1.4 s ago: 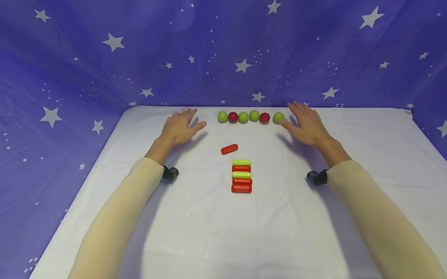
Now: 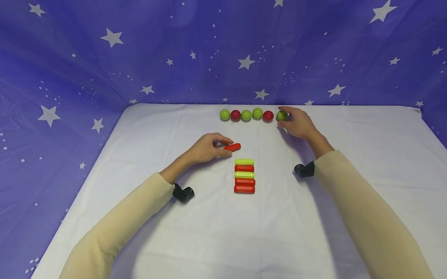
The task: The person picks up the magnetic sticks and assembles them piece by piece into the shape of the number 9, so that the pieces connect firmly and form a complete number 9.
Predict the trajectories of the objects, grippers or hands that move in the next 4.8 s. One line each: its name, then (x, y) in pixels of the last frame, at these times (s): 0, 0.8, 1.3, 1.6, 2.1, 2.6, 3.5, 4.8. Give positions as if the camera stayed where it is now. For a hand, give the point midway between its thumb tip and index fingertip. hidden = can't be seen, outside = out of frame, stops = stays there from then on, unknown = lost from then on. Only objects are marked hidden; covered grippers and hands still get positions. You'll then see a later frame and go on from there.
red magnetic stick: (233, 147) (232, 147) (233, 147) (232, 147) (232, 148) (232, 148) (232, 147) (244, 138)
green magnetic ball: (282, 116) (282, 119) (283, 119) (287, 117) (278, 127) (268, 134) (268, 138) (268, 139)
left hand: (231, 149) (231, 149) (230, 149) (231, 149) (231, 150) (231, 150) (230, 149) (242, 139)
right hand: (279, 115) (280, 118) (282, 116) (286, 115) (276, 127) (267, 134) (268, 138) (267, 139)

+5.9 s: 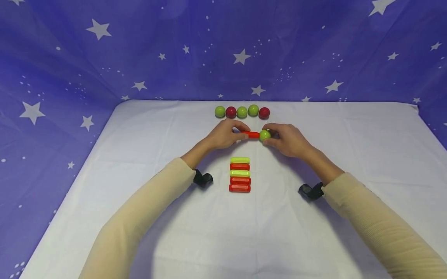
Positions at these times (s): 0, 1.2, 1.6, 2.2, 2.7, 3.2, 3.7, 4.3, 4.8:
green magnetic ball: (220, 112) (220, 112) (220, 112) (220, 112) (220, 111) (219, 114) (220, 116) (223, 120) (229, 131)
left hand: (248, 134) (247, 135) (242, 133) (216, 108) (221, 108) (220, 112) (221, 113) (224, 119) (231, 130)

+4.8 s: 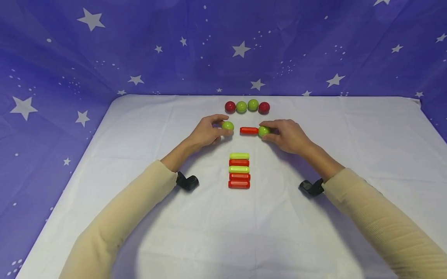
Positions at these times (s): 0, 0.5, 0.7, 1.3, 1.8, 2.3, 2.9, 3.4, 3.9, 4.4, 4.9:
yellow-green magnetic stick: (239, 156) (239, 156) (239, 156) (239, 156) (239, 156) (239, 156) (239, 156) (239, 156) (239, 156) (237, 157) (229, 148)
left hand: (230, 126) (233, 130) (234, 130) (235, 131) (234, 129) (233, 129) (233, 129) (231, 135) (240, 155) (235, 156) (228, 147)

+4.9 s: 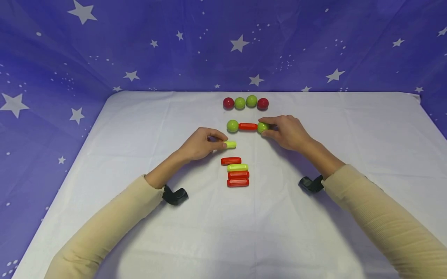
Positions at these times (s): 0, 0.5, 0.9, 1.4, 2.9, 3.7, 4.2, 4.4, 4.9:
yellow-green magnetic stick: (228, 145) (227, 144) (227, 139) (229, 142) (232, 138) stops
left hand: (226, 144) (229, 145) (230, 138) (231, 138) (231, 132) stops

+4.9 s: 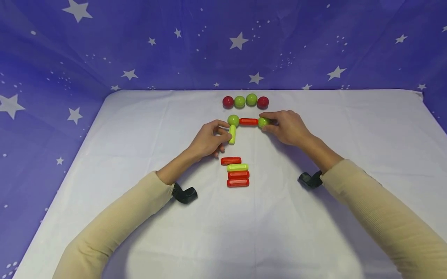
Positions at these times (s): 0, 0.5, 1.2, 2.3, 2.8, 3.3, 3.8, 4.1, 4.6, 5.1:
red magnetic ball: (228, 102) (228, 102) (228, 102) (226, 102) (225, 102) (223, 117) (227, 130) (231, 142) (230, 148) (230, 148)
left hand: (229, 132) (221, 108) (227, 97) (228, 100) (226, 100) (224, 115) (228, 129) (234, 143) (232, 150) (232, 149)

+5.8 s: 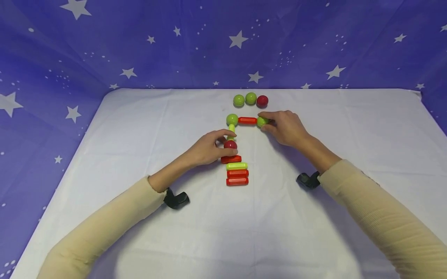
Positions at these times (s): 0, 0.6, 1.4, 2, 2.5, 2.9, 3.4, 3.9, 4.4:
red magnetic stick: (231, 160) (231, 160) (231, 160) (231, 160) (231, 160) (231, 160) (230, 159) (232, 159) (247, 156)
right hand: (260, 122) (260, 122) (260, 122) (260, 122) (260, 121) (255, 129) (237, 156) (237, 156) (252, 153)

